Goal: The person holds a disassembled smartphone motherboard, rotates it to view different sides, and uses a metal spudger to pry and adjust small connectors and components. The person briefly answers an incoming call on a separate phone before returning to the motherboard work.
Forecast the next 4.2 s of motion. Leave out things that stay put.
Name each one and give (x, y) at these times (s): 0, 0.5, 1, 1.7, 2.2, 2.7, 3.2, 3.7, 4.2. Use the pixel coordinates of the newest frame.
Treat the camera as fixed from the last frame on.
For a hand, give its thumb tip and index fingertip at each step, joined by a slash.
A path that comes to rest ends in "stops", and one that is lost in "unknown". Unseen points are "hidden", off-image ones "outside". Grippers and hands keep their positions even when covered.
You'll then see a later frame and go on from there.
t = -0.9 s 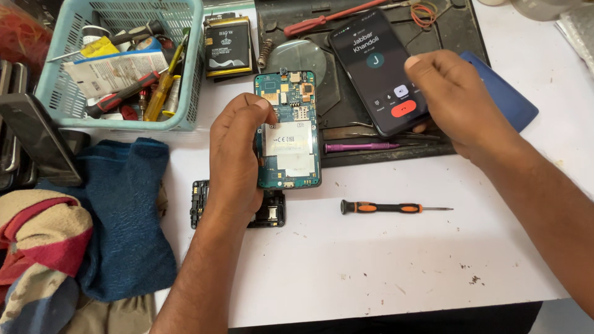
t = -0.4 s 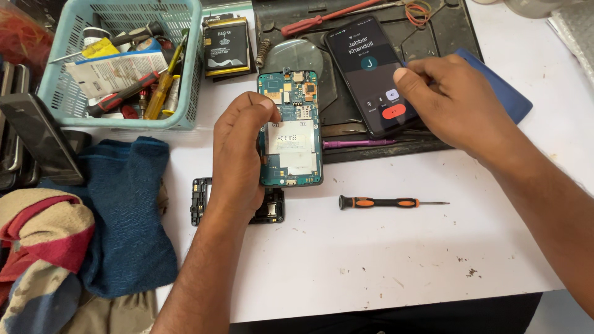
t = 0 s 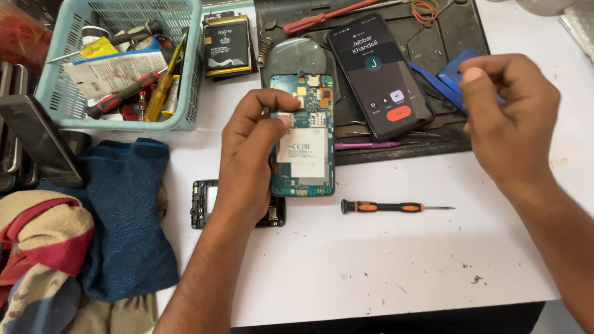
disassembled phone with green motherboard: (303, 135) (314, 136) (314, 139) (344, 156) (360, 173) (363, 193) (368, 207) (346, 193) (335, 181)
orange and black precision screwdriver: (395, 207) (395, 207) (414, 182) (461, 133) (490, 137) (492, 145) (500, 140) (437, 171) (382, 199)
left hand: (284, 122)/(292, 104) (302, 134)/(282, 75) (304, 129)/(298, 92) (334, 153)/(335, 120) (351, 170)/(353, 134) (352, 193)/(359, 156) (352, 211)/(371, 178) (326, 190)/(344, 152) (317, 174)/(329, 140)
right hand: (471, 70)/(466, 71) (388, 221)/(397, 198) (407, 188)/(413, 181) (486, 131)/(452, 123) (464, 143)/(449, 126) (457, 150)/(447, 140) (458, 130)/(445, 159) (388, 213)/(398, 197) (375, 208)/(387, 193)

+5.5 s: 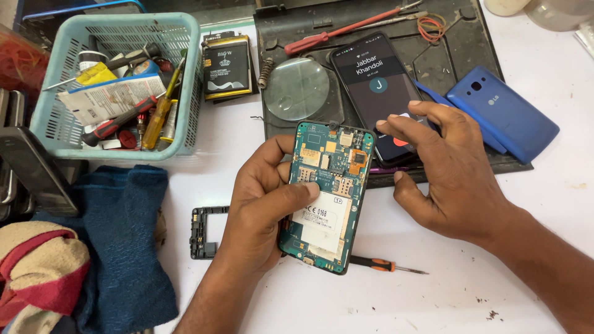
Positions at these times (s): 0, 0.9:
disassembled phone with green motherboard: (326, 198) (342, 205)
left hand: (310, 188)/(316, 146) (325, 196)/(334, 158)
right hand: (401, 179)/(392, 121) (408, 173)/(404, 117)

